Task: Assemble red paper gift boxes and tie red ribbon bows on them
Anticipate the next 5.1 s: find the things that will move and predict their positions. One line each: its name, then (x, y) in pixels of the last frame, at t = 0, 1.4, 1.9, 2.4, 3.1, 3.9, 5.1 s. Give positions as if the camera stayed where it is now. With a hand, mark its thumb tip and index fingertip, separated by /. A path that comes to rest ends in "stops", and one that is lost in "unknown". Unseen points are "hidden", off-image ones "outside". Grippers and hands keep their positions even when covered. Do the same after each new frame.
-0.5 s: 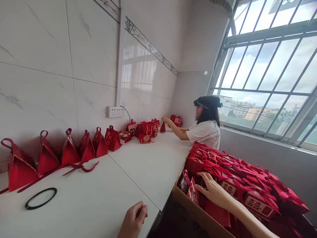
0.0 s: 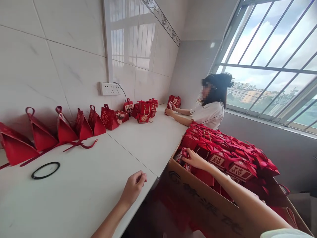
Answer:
red gift box with ribbon bow and gold cord: (140, 108) (140, 108) (138, 108) (127, 108) (79, 166) (81, 174) (85, 171)
right hand: (182, 158)/(182, 151) (145, 115)/(147, 113) (141, 106)/(148, 103) (134, 122)/(139, 107) (81, 181)/(94, 156) (99, 171)/(102, 171) (101, 157)/(108, 160)

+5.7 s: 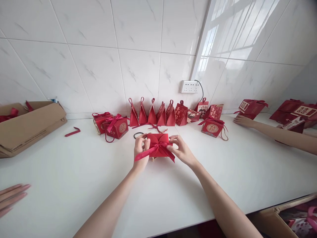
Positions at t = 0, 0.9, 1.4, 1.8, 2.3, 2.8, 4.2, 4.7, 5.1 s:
red gift box with ribbon bow and gold cord: (158, 145) (261, 196) hidden hidden hidden hidden hidden hidden hidden
red gift box with long-tailed ribbon bow: hidden hidden hidden hidden (241, 131) (241, 131) (220, 146) (169, 141) (137, 144)
right hand: (168, 144)/(170, 143) (255, 227)/(308, 194) unknown

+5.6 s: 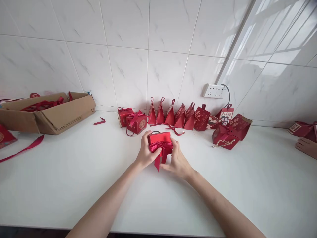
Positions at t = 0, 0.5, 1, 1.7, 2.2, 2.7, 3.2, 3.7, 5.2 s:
red gift box with long-tailed ribbon bow: (160, 145) (165, 147) (164, 148) (165, 147) (164, 143) (166, 144) (166, 146) (165, 146) (213, 186)
left hand: (160, 147)/(152, 132) (165, 148)/(156, 132) (165, 149)/(156, 136) (154, 141)/(151, 147) (160, 145)/(156, 148) (167, 153)/(164, 155) (159, 144)/(155, 148) (160, 143)/(157, 143) unknown
right hand: (156, 163)/(170, 135) (170, 146)/(174, 143) (176, 142)/(176, 152) (176, 142)/(177, 152) (169, 161)/(174, 133) (168, 157)/(177, 136) (168, 159)/(176, 136) (167, 159)/(175, 136) (205, 209)/(235, 171)

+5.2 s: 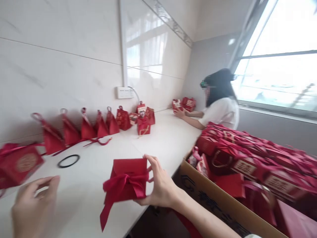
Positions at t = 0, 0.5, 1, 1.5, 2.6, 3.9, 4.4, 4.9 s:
red gift box with long-tailed ribbon bow: (129, 180) (293, 170) (255, 149) (221, 145) (209, 156) (205, 159) (208, 159) hidden
right hand: (136, 201)/(143, 155) (290, 189)/(316, 158) (259, 154)/(271, 136) (225, 150)/(229, 136) (212, 169)/(209, 156) (209, 169)/(204, 156) (207, 165)/(202, 157) unknown

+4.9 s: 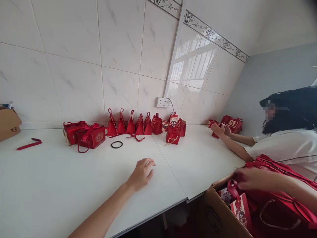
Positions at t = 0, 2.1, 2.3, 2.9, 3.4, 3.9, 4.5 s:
red gift box with round gold emblem and bow: (173, 136) (153, 137) (128, 150) (136, 147) (138, 149) (139, 149) (136, 152)
left hand: (151, 169)/(157, 167) (2, 174)/(6, 167) (115, 149)/(112, 141) (127, 150)/(123, 154) (132, 154)/(127, 163) (132, 158)/(126, 165) (129, 150)/(126, 154)

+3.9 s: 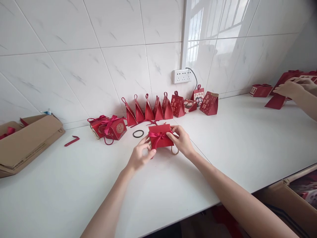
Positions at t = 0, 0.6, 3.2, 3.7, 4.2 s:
red gift box with round gold emblem and bow: (160, 136) (157, 140) outside outside outside
left hand: (154, 148)/(149, 155) (149, 140)/(147, 144) unknown
right hand: (167, 132)/(173, 134) (164, 134)/(170, 139) outside outside outside

